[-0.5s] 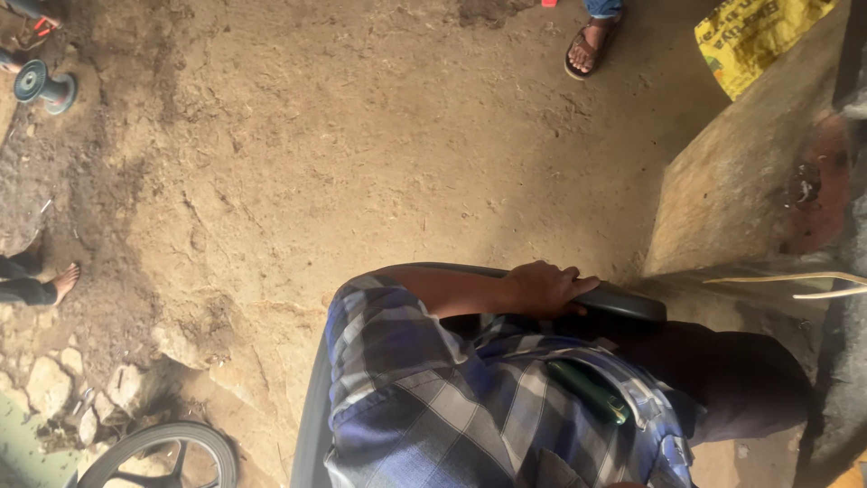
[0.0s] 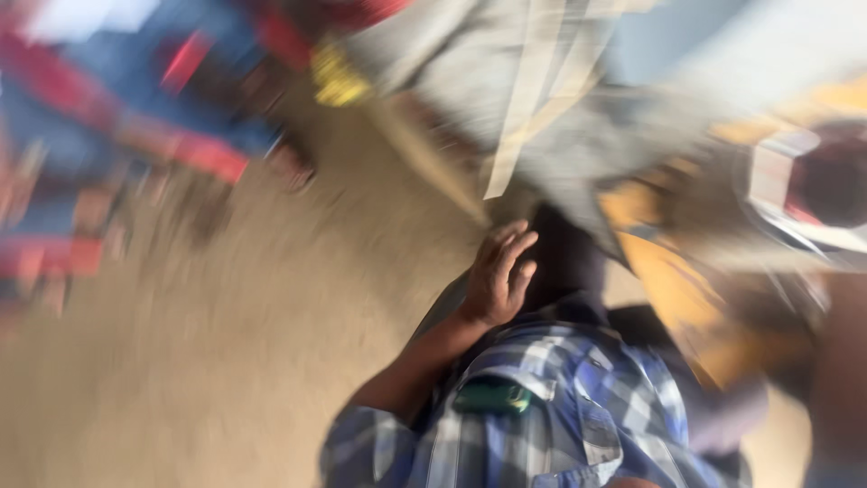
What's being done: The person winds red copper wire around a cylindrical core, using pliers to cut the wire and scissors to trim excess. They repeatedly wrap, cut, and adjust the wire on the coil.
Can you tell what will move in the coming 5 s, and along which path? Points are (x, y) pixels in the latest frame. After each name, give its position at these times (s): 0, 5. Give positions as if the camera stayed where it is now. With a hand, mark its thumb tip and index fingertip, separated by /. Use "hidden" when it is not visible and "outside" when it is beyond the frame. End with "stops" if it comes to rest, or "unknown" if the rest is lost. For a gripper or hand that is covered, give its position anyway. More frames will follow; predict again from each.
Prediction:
left hand: (533, 267)/(530, 234) (705, 147)/(726, 138)
right hand: outside/(831, 117) (743, 135)/(744, 118)

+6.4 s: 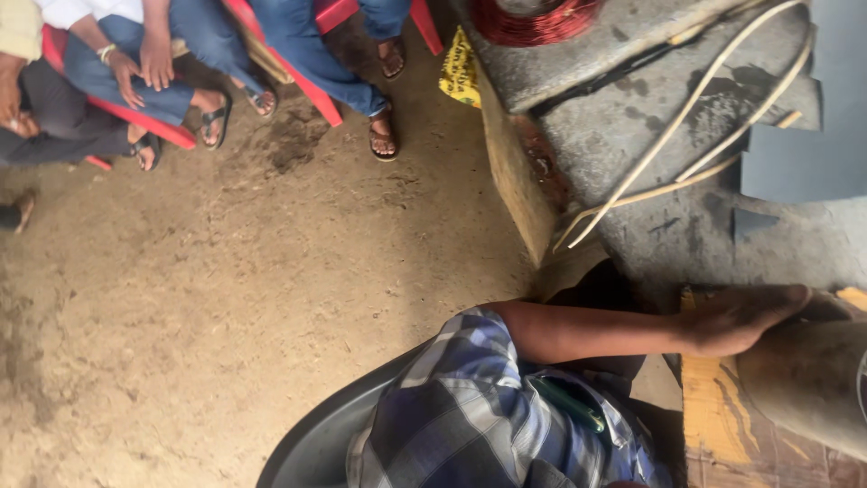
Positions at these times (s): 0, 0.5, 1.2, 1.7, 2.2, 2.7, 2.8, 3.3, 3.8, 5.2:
thin red copper wire strand: hidden hidden (735, 280) (818, 306) (830, 325) outside outside outside outside outside
left hand: (799, 294)/(814, 302) (766, 307)/(793, 304) (788, 294)/(822, 306) outside outside/(857, 394) (795, 264)/(765, 288) (780, 374)/(750, 370) outside outside outside

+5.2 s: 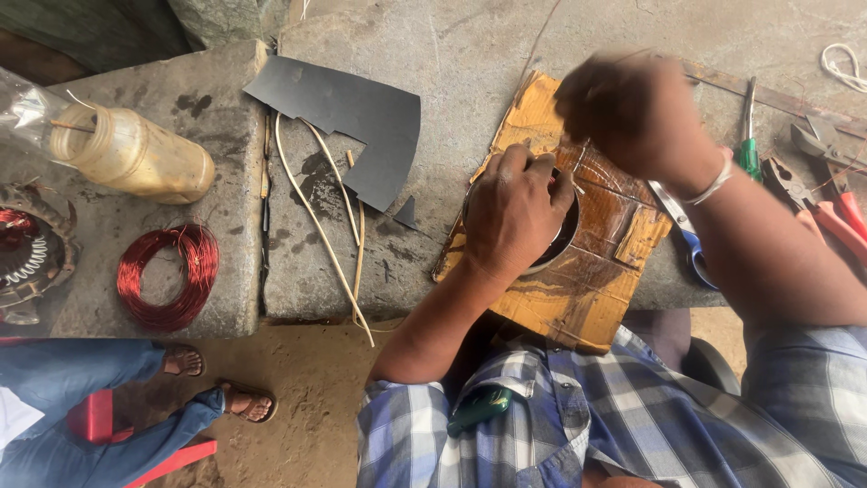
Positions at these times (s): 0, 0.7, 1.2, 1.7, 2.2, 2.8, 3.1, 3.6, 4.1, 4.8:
thin red copper wire strand: (576, 160) (551, 163) (561, 167) (556, 163) (562, 169) (570, 171) (577, 175) (564, 164) (560, 168) (566, 176)
left hand: (568, 174)/(546, 163) (539, 166)/(539, 145) (494, 212)/(484, 198) (478, 210)/(471, 166) (508, 236)/(508, 206) (556, 239)/(551, 219) (575, 262)/(560, 217) (589, 260)/(563, 206) (588, 252)/(564, 200) (556, 240)/(551, 183)
right hand: (571, 106)/(569, 105) (558, 182)/(549, 159) (571, 172)/(563, 171) (566, 167)/(557, 166) (570, 175)/(564, 173) (586, 221)/(566, 180) (589, 175)/(580, 165) (575, 161)/(561, 147) (553, 147)/(547, 154) (585, 192)/(566, 159)

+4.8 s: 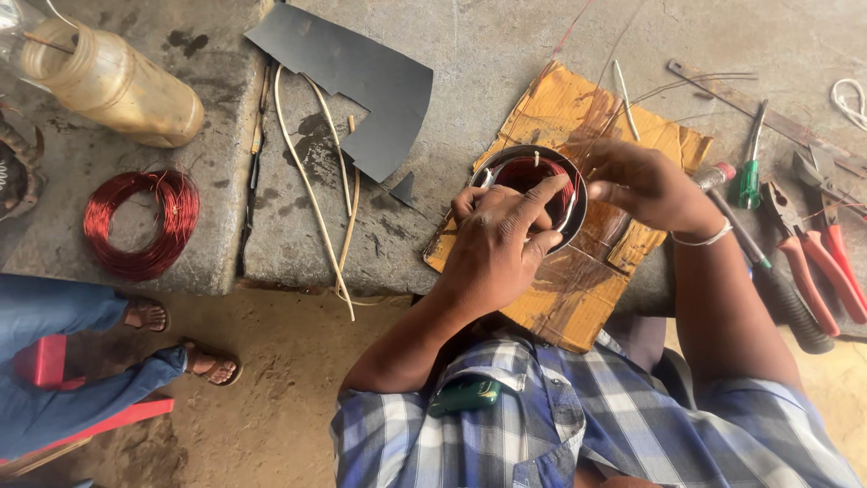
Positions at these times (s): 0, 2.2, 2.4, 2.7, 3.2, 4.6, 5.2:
thin red copper wire strand: (576, 174) hidden hidden (425, 212) (451, 210) (367, 178) (441, 137)
right hand: (590, 193)/(574, 157) (536, 190)/(533, 171) (540, 196)/(535, 173) (557, 203)/(549, 179) (568, 211)/(546, 178) (579, 202)/(565, 179) (577, 205)/(559, 177)

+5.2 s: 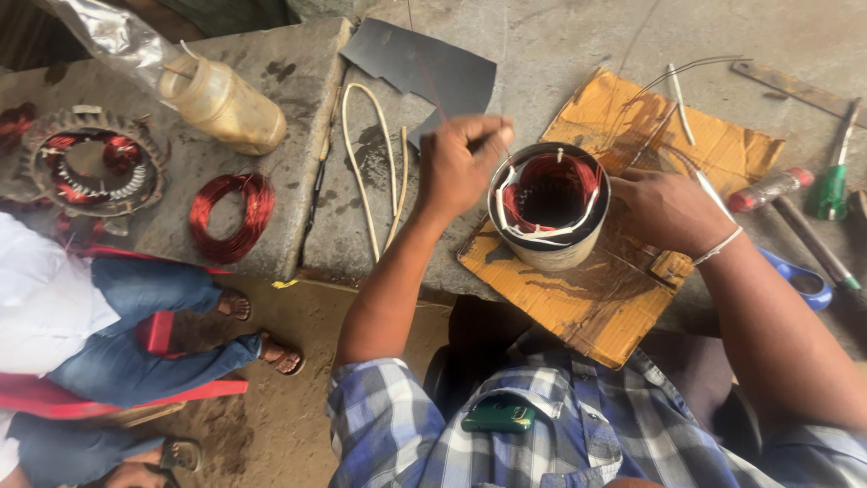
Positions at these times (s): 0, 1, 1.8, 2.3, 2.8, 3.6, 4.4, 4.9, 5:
thin red copper wire strand: (461, 140) (404, 138) (454, 163) (448, 170) (446, 183) (450, 172) (443, 170) (446, 69) (441, 63)
left hand: (509, 129)/(508, 120) outside (526, 163)/(505, 167) (526, 166)/(506, 169) (514, 165)/(504, 166) (518, 170)/(510, 166) (505, 126)/(489, 134) outside outside
right hand: (620, 216)/(599, 186) (615, 215)/(598, 186) (618, 222)/(599, 191) (614, 215)/(593, 187) (601, 214)/(590, 189) stops

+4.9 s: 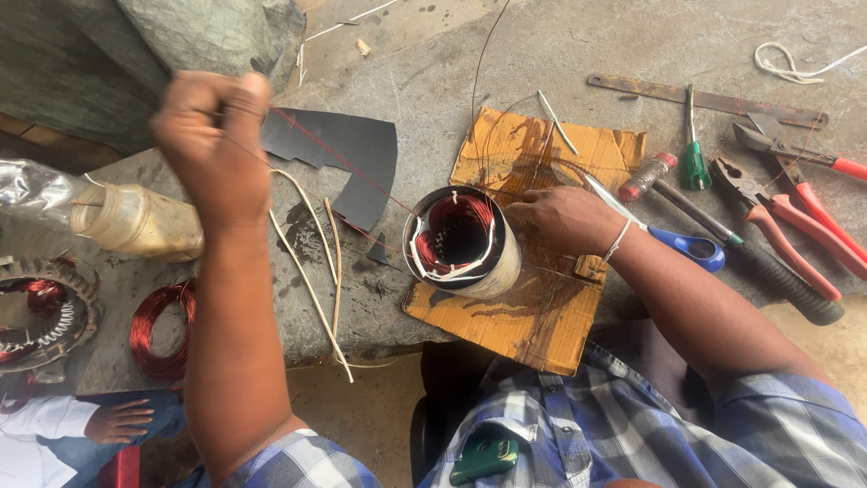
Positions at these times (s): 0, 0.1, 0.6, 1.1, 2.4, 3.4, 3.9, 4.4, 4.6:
thin red copper wire strand: (332, 152) (326, 148) (367, 247) (359, 233) (373, 237) stops
left hand: (254, 79)/(246, 112) (177, 56)/(187, 93) (370, 219)/(368, 203) (423, 225)/(415, 212) (428, 218)/(418, 218) (424, 221)/(416, 220) (417, 209)/(409, 215) (429, 212)/(414, 218) (430, 212)/(411, 219)

